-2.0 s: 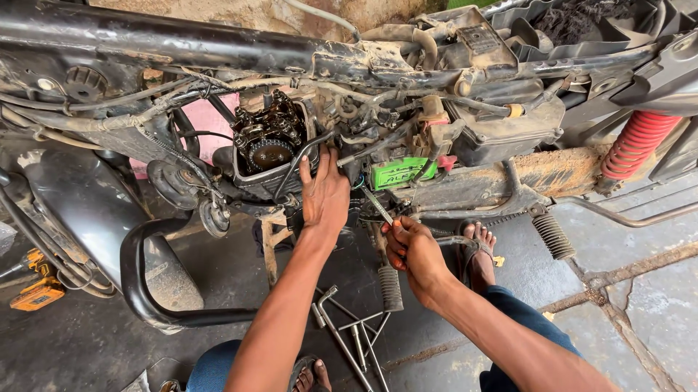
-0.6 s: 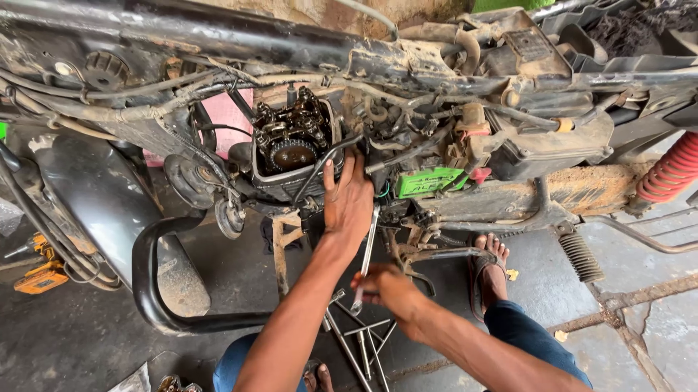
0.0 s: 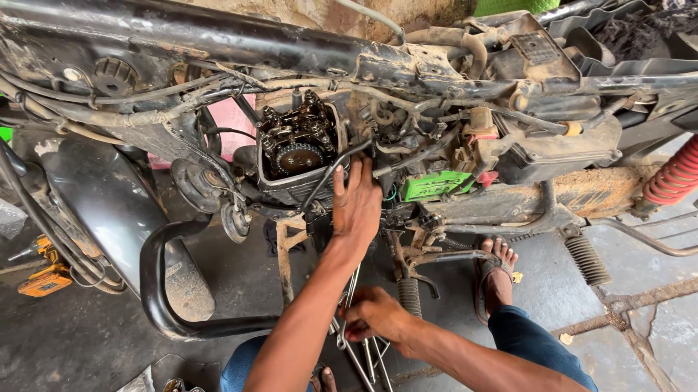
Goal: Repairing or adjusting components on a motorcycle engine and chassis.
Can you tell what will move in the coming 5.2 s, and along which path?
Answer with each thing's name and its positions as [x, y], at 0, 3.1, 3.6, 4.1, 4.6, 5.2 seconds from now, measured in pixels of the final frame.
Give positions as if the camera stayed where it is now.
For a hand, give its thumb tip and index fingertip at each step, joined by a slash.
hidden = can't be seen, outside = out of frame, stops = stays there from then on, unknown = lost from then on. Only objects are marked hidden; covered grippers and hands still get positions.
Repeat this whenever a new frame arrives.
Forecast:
silver combination spanner: [350, 297] hidden hidden hidden hidden [418, 350]
left hand: [369, 193]/[366, 197] [373, 205]/[370, 188] [376, 211]/[369, 187] [371, 213]/[372, 202] [374, 216]/[372, 197] [378, 208]/[370, 212]

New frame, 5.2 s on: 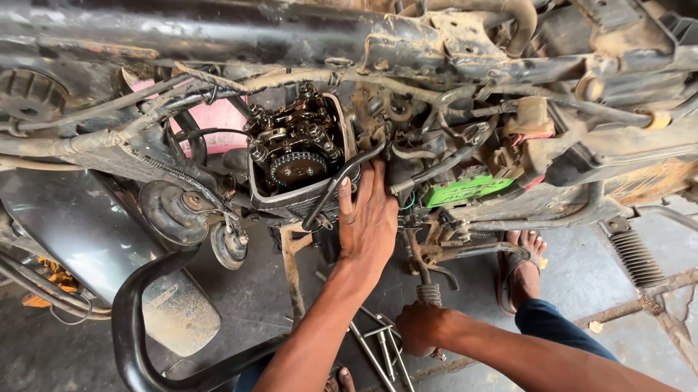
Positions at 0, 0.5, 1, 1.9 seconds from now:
silver combination spanner: [438, 354] [438, 359] [437, 358] outside
left hand: [390, 205]/[381, 208] [392, 204]/[378, 193] [388, 202]/[382, 206] [386, 202]/[390, 196]
right hand: [417, 344]/[424, 345] [417, 349]/[425, 350] [410, 350]/[428, 353] outside

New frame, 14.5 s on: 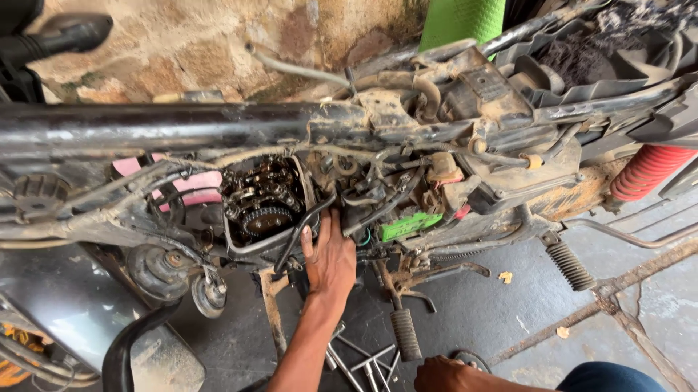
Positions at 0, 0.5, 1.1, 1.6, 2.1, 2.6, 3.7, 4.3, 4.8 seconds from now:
left hand: [348, 245]/[346, 250] [342, 248]/[340, 233] [342, 244]/[337, 218] [343, 244]/[340, 217] [343, 244]/[339, 220] [339, 247]/[338, 219] [340, 244]/[335, 218] [341, 246]/[337, 230] [342, 244]/[339, 239]

